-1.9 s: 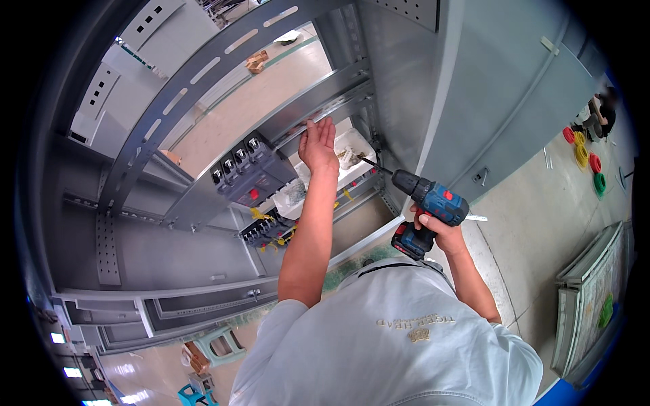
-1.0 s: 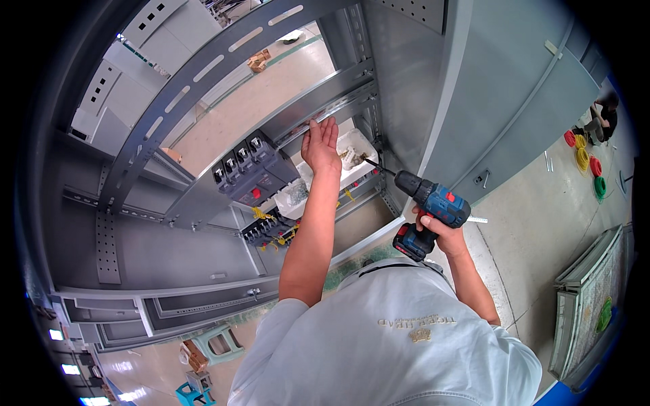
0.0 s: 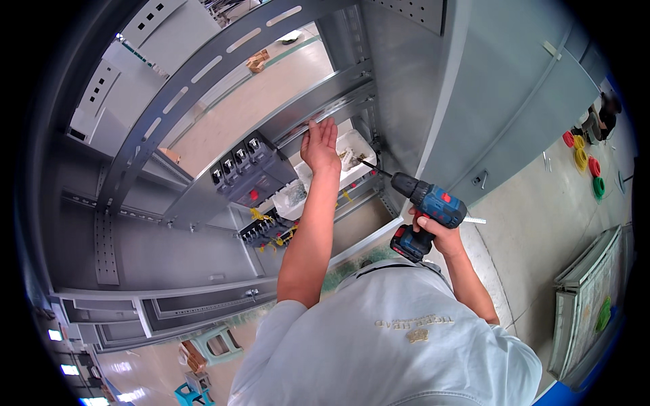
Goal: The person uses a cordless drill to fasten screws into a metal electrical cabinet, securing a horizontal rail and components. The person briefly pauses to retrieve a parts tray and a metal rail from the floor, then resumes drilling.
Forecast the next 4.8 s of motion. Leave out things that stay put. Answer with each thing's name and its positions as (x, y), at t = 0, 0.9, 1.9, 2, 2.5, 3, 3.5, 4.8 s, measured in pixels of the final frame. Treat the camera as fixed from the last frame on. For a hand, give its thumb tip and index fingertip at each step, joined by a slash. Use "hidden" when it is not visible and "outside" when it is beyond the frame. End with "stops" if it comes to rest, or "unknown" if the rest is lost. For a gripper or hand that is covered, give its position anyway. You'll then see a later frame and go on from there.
blue and black cordless drill: (429, 204) (427, 205) (437, 208) (438, 210) (439, 208) (441, 206) (447, 209) (451, 211)
slotted metal rail: (322, 114) (322, 113) (325, 145) (335, 172) (361, 249) (358, 280) (355, 269) (321, 122)
left hand: (310, 121)/(318, 122) (311, 121)/(318, 121) (321, 142)/(320, 145) (334, 159)/(333, 160) (359, 249)/(362, 239) (352, 277)/(367, 269) (350, 274)/(360, 265) (325, 120)/(328, 115)
right hand: (422, 220)/(419, 203) (420, 222)/(417, 205) (431, 227)/(426, 204) (434, 228)/(426, 205) (434, 226)/(429, 209) (437, 224)/(429, 204) (443, 228)/(437, 205) (447, 230)/(441, 204)

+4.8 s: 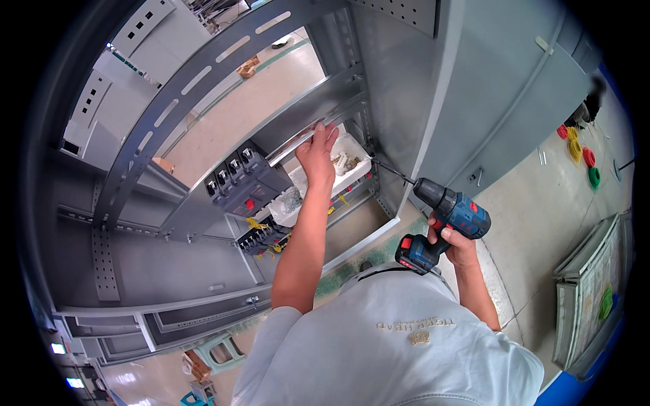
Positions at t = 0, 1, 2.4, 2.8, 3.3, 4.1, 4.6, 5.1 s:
blue and black cordless drill: (449, 213) (448, 211) (344, 200) (341, 198) (337, 202) (330, 201) (330, 201) (356, 212)
left hand: (319, 125)/(321, 121) (313, 122)/(326, 125) (315, 121)/(328, 121) (315, 121)/(328, 122) (315, 121)/(329, 122) (316, 121)/(330, 121) (316, 122)/(330, 122) (326, 134)/(334, 135)
right hand: (445, 232)/(439, 206) (443, 231)/(437, 207) (341, 214)/(344, 178) (338, 212)/(342, 178) (336, 214)/(339, 181) (332, 209)/(334, 177) (331, 208)/(333, 176) (354, 217)/(357, 186)

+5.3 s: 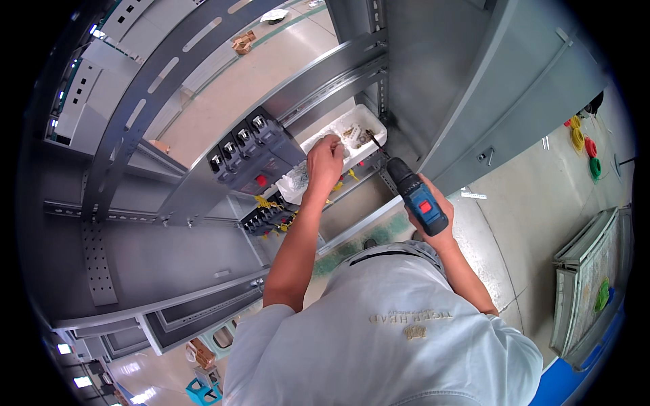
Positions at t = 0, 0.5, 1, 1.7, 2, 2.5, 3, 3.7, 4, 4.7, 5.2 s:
blue and black cordless drill: (418, 199) (446, 202) (448, 199) (444, 190) (441, 191) (441, 188) (441, 183) (420, 142) (415, 135) stops
small metal screw: hidden hidden hidden (358, 132) (362, 138) (373, 130) (373, 126) (366, 77) (361, 72) stops
left hand: (339, 142)/(338, 138) (333, 154)/(331, 149) (328, 148)/(328, 146) (345, 136)/(348, 129) (356, 137)/(360, 128) (360, 130)/(364, 126) (363, 123)/(368, 123) (357, 77)/(367, 76) (354, 75)/(363, 72) (352, 74)/(360, 78) (357, 73)/(367, 76)
right hand: (411, 208)/(420, 175) (438, 215)/(446, 184) (441, 213)/(449, 181) (437, 209)/(439, 175) (433, 208)/(435, 175) (433, 206)/(437, 174) (431, 200)/(435, 169) (407, 157)/(419, 128) (403, 150)/(412, 123) (401, 148)/(413, 118) (404, 148)/(414, 116)

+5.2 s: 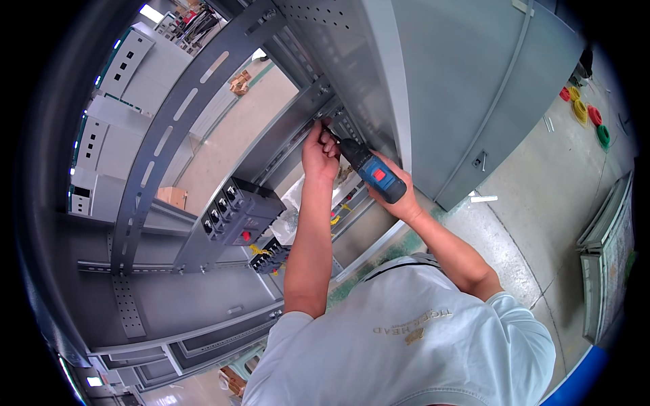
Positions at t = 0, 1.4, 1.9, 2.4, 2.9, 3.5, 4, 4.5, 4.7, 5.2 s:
blue and black cordless drill: (374, 173) (372, 172) (371, 167) (411, 225) (415, 238) (412, 237) (381, 214) (357, 193) stops
small metal screw: hidden hidden hidden hidden (338, 212) (328, 211) (310, 170) (294, 145) stops
left hand: (317, 121)/(328, 120) (321, 144)/(328, 140) (368, 254)/(373, 245) (361, 260)/(366, 249) (323, 208)/(329, 196) (321, 203)/(327, 189) (299, 162)/(313, 158) (295, 145)/(304, 135) stops
right hand: (370, 185)/(373, 153) (369, 183)/(371, 151) (368, 182)/(372, 149) (407, 241)/(405, 229) (413, 259)/(408, 245) (407, 257)/(403, 237) (373, 229)/(375, 196) (353, 207)/(353, 174) stops

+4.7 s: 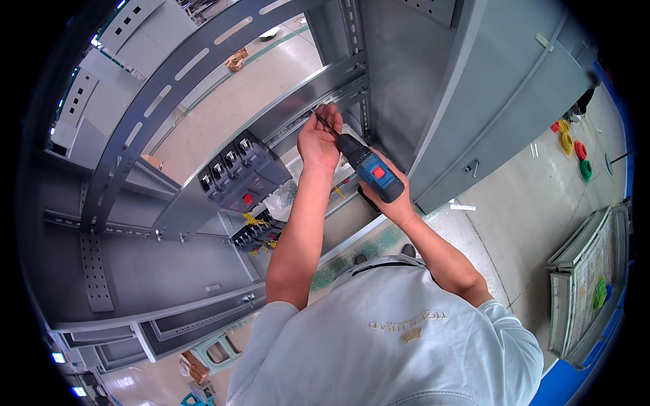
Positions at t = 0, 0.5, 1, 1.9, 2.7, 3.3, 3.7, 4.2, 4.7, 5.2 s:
blue and black cordless drill: (372, 170) (370, 170) (367, 171) (393, 181) (425, 215) (416, 216) (411, 236) (424, 244) (438, 261) (443, 259)
small metal screw: hidden hidden hidden hidden hidden hidden (334, 190) (337, 208) (357, 239) (360, 242)
left hand: (311, 114)/(322, 107) (311, 115)/(323, 106) (312, 118)/(323, 110) (311, 199)/(312, 194) (322, 168)/(323, 163) (322, 159)/(321, 156) (327, 188)/(333, 183) (326, 211)/(332, 204) (354, 239)/(358, 238) (358, 241)/(361, 242)
right hand: (365, 183)/(371, 150) (362, 182)/(370, 150) (362, 183)/(368, 148) (385, 192)/(392, 161) (415, 228)/(419, 212) (407, 231)/(408, 220) (402, 252)/(401, 238) (418, 264)/(415, 248) (434, 279)/(429, 250) (440, 278)/(435, 253)

